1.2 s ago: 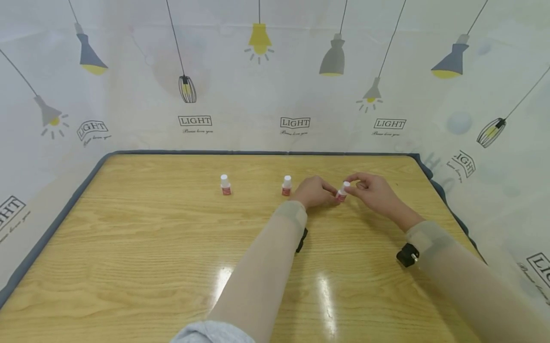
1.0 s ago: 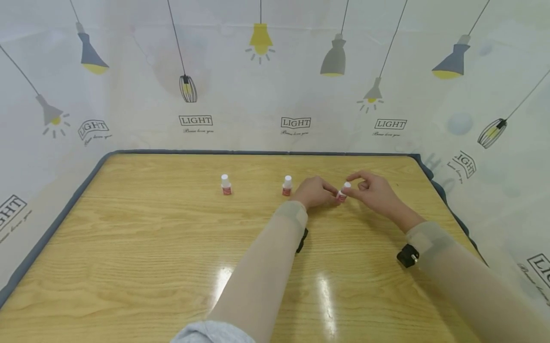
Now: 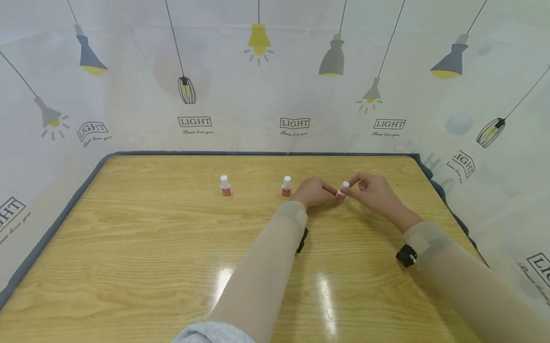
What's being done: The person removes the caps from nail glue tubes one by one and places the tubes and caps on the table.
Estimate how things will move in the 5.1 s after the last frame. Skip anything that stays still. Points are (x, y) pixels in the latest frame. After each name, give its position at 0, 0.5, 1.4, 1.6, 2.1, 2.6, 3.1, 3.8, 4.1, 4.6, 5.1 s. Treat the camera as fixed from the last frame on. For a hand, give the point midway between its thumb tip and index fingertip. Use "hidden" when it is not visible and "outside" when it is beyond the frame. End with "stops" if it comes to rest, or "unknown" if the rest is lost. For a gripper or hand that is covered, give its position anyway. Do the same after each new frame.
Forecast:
white nail glue cap: (345, 185) (346, 184) (354, 180) (357, 180) (359, 189) (354, 195) (356, 192) (356, 196) stops
right hand: (341, 187) (340, 185) (351, 177) (355, 178) (357, 190) (353, 197) (353, 195) (352, 199) (349, 198) (347, 197) (346, 179)

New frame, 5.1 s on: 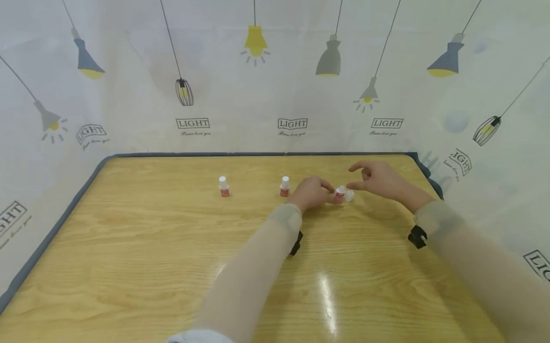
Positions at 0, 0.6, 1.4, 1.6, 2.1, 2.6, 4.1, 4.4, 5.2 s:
left hand: (336, 196) (323, 200) (336, 195) (330, 196) (293, 213) (283, 192) stops
right hand: (344, 179) (319, 165) (329, 165) (323, 163) (299, 167) (287, 172) (283, 179) stops

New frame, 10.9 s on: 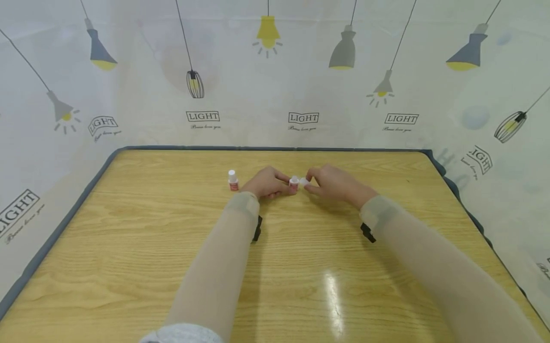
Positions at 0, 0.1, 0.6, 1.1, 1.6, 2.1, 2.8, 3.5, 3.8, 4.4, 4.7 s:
left hand: (295, 186) (295, 186) (295, 186) (295, 186) (295, 186) (294, 185) (295, 186) (279, 167) (248, 162) (222, 170) (228, 178)
right hand: (305, 185) (305, 186) (306, 187) (303, 184) (302, 185) (305, 183) (308, 175) (299, 152) (284, 155) (252, 162) (240, 165)

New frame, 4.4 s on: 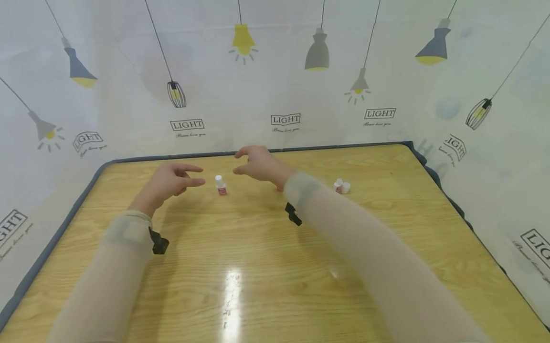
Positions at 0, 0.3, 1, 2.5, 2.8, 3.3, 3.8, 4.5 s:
left hand: (209, 175) (215, 183) (226, 188) stops
right hand: (237, 165) (225, 170) (220, 176) stops

